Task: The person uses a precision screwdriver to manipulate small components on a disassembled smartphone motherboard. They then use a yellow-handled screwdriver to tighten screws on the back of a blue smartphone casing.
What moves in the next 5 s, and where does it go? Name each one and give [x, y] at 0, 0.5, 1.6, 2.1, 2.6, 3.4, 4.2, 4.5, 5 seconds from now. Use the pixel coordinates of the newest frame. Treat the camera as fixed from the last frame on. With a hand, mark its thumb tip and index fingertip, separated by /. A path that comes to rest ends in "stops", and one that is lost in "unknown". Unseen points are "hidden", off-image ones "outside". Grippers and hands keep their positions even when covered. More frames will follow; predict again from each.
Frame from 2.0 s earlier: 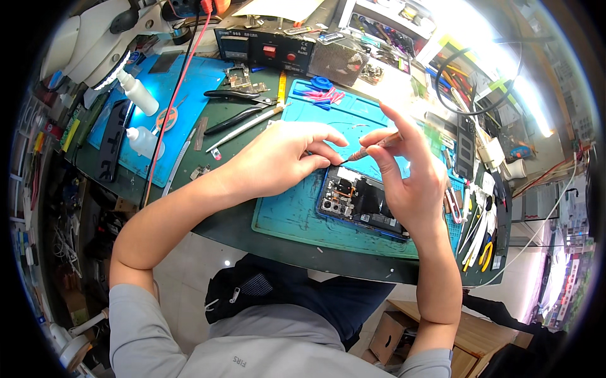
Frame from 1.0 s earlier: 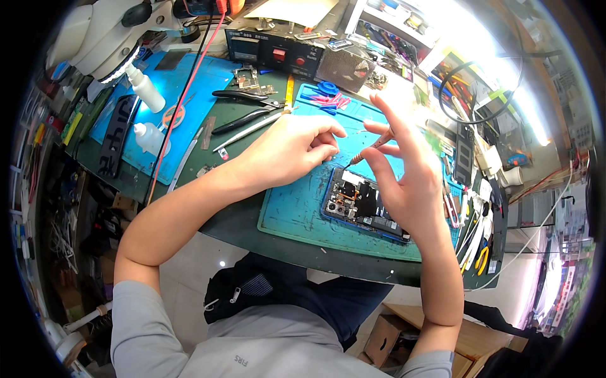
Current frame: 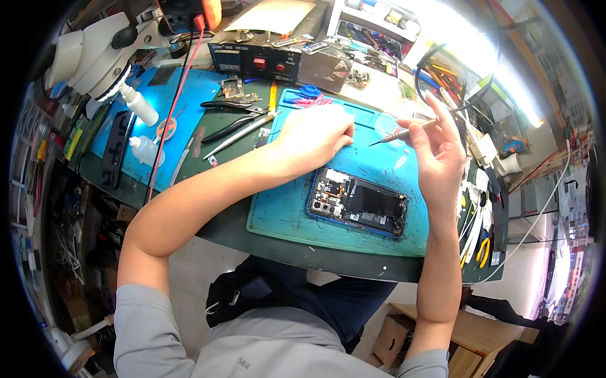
precision screwdriver: [401, 134] [397, 132] [385, 148] [356, 200] [342, 216] [357, 207] [419, 154] [400, 131] [402, 134]
left hand: [348, 143]/[346, 133] [332, 138]/[338, 129] [334, 160]/[340, 146] [303, 221]/[320, 205] [309, 226]/[329, 208] [356, 140]/[353, 134] [356, 134]/[353, 126] [355, 138]/[357, 122] [354, 144]/[358, 126]
right hand: [413, 125]/[426, 94] [407, 125]/[422, 95] [391, 143]/[405, 116] [345, 203]/[347, 172] [348, 218]/[343, 198] [351, 210]/[363, 163] [420, 149]/[440, 107] [414, 124]/[431, 93] [418, 129]/[431, 100]

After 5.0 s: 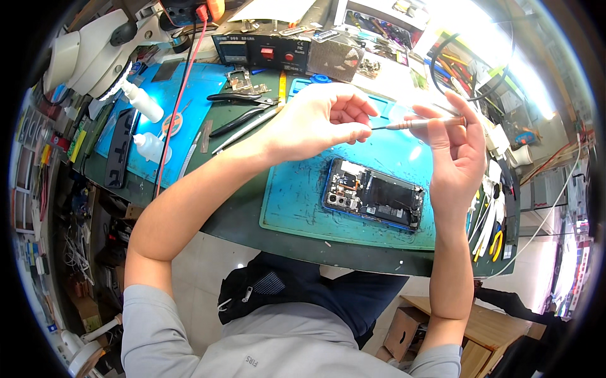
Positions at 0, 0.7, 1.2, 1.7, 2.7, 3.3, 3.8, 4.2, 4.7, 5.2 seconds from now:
precision screwdriver: [418, 124] [384, 145] [378, 148] [370, 151] [368, 150] [386, 136] [383, 138] [369, 150] [356, 159] [353, 150]
left hand: [368, 135]/[372, 116] [340, 161]/[356, 147] [338, 162]/[354, 144] [339, 144]/[348, 130] [355, 112]/[353, 103] [341, 156]/[349, 138] [340, 159]/[350, 138] [328, 170]/[339, 151] [321, 171]/[334, 151] [321, 166]/[332, 150]
right hand: [434, 119]/[446, 89] [386, 145]/[386, 109] [381, 151]/[373, 120] [379, 149]/[382, 106] [375, 141]/[375, 93] [392, 129]/[409, 83] [390, 132]/[404, 87] [370, 149]/[375, 107] [362, 159]/[347, 131] [346, 158]/[342, 99]

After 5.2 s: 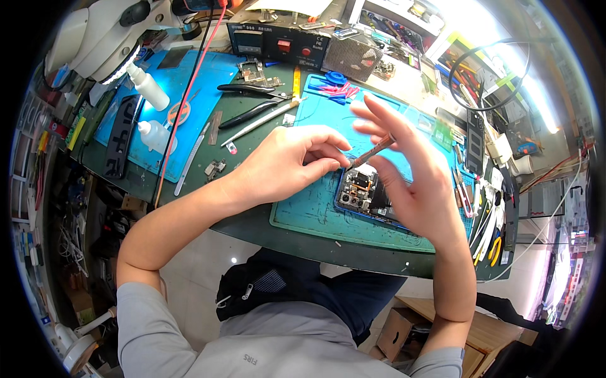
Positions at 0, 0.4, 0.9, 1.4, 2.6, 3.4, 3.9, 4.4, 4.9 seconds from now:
precision screwdriver: [373, 151] [360, 160] [375, 146] [381, 143] [427, 131] [435, 130] [397, 180] [377, 197] [377, 190]
left hand: [335, 165]/[346, 149] [334, 159]/[343, 147] [320, 125]/[325, 115] [333, 134]/[341, 123] [389, 141]/[386, 124] [391, 131]/[386, 115] [341, 199]/[350, 180] [322, 215]/[341, 200] [318, 208]/[331, 192]
right hand: [365, 159]/[367, 100] [376, 153]/[374, 100] [380, 145]/[370, 98] [374, 153]/[371, 98] [440, 129]/[457, 97] [453, 130]/[461, 109] [393, 183]/[409, 146] [366, 203]/[364, 174] [369, 200]/[359, 150]

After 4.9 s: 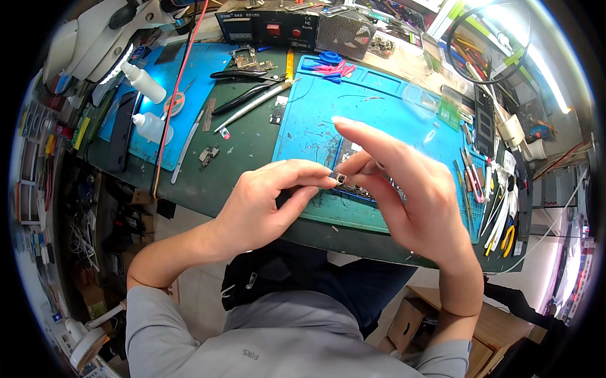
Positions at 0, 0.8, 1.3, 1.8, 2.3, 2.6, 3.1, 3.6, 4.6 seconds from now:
precision screwdriver: [370, 167] [369, 162] [449, 163] [462, 185] stops
disassembled blue smartphone: [375, 177] [375, 177] [375, 177] [375, 177] [375, 177] [375, 177] [375, 177] [375, 177] [286, 283]
yellow-handled tool with long metal shaft: hidden hidden hidden hidden hidden hidden [110, 354] [158, 312] [210, 315]
left hand: [313, 191]/[326, 173] [309, 187]/[324, 171] [302, 225]/[306, 211] [295, 236]/[364, 261] [145, 258]/[139, 249] [126, 334]/[129, 337] [109, 342]/[113, 344] [165, 308]/[165, 307] [217, 325]/[208, 317]
right hand: [364, 179]/[345, 123] [366, 172]/[343, 109] [442, 157]/[455, 124] [274, 297]/[257, 288] [270, 264]/[255, 241] [302, 271]/[302, 248] [310, 296]/[312, 280] [410, 182]/[435, 135] [294, 278]/[304, 265]

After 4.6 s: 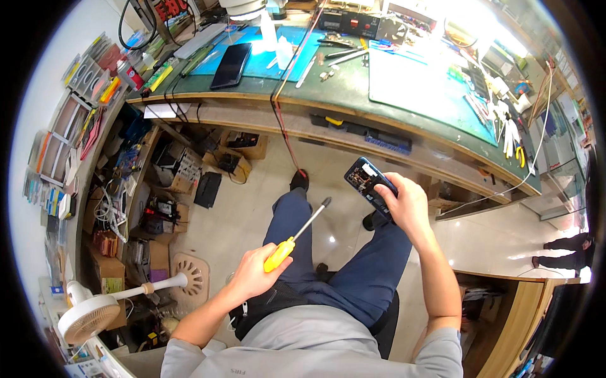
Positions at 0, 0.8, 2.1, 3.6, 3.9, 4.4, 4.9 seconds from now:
disassembled blue smartphone: [373, 187] [382, 208] [398, 213] [397, 223] [393, 224] [388, 227] [386, 225]
yellow-handled tool with long metal shaft: [282, 251] [278, 269] [299, 295] [280, 282] [283, 278] [305, 272] [308, 266]
left hand: [290, 261]/[278, 256] [284, 276]/[276, 269] [290, 303]/[292, 292] [280, 292]/[272, 285] [284, 288]/[275, 282] [302, 282]/[293, 275] [303, 275]/[297, 268]
right hand: [377, 187]/[383, 177] [387, 204]/[392, 200] [402, 208]/[407, 204] [402, 220]/[406, 215] [398, 220]/[402, 216] [393, 222]/[398, 218] [392, 222]/[397, 217]

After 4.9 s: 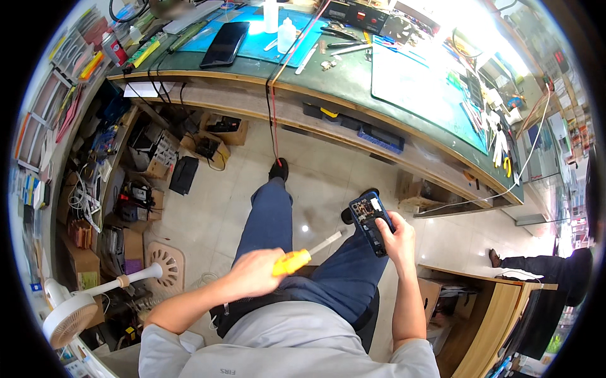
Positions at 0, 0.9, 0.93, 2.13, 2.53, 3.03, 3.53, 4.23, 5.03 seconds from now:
disassembled blue smartphone: [373, 222] [433, 108] [429, 106] [429, 100] stops
yellow-handled tool with long metal shaft: [294, 262] [260, 246] [258, 247] [287, 247] [273, 257] [281, 263] [285, 251] [288, 248] [290, 248]
black phone back cover: [474, 89] [474, 89] [474, 89] [410, 208] [355, 234] [368, 227] [362, 231] stops
left hand: [289, 271]/[282, 263] [266, 256]/[269, 248] [265, 256]/[267, 248] [292, 259]/[289, 247] [279, 270]/[271, 262] [287, 273]/[276, 266] [290, 262]/[281, 255] [293, 262]/[284, 255] [295, 263]/[286, 255]
right hand: [379, 219]/[384, 214] [437, 94]/[439, 90] [432, 94]/[434, 91] [412, 205]/[409, 180] [356, 235]/[352, 213] [368, 228]/[367, 205] [365, 233]/[361, 210] stops

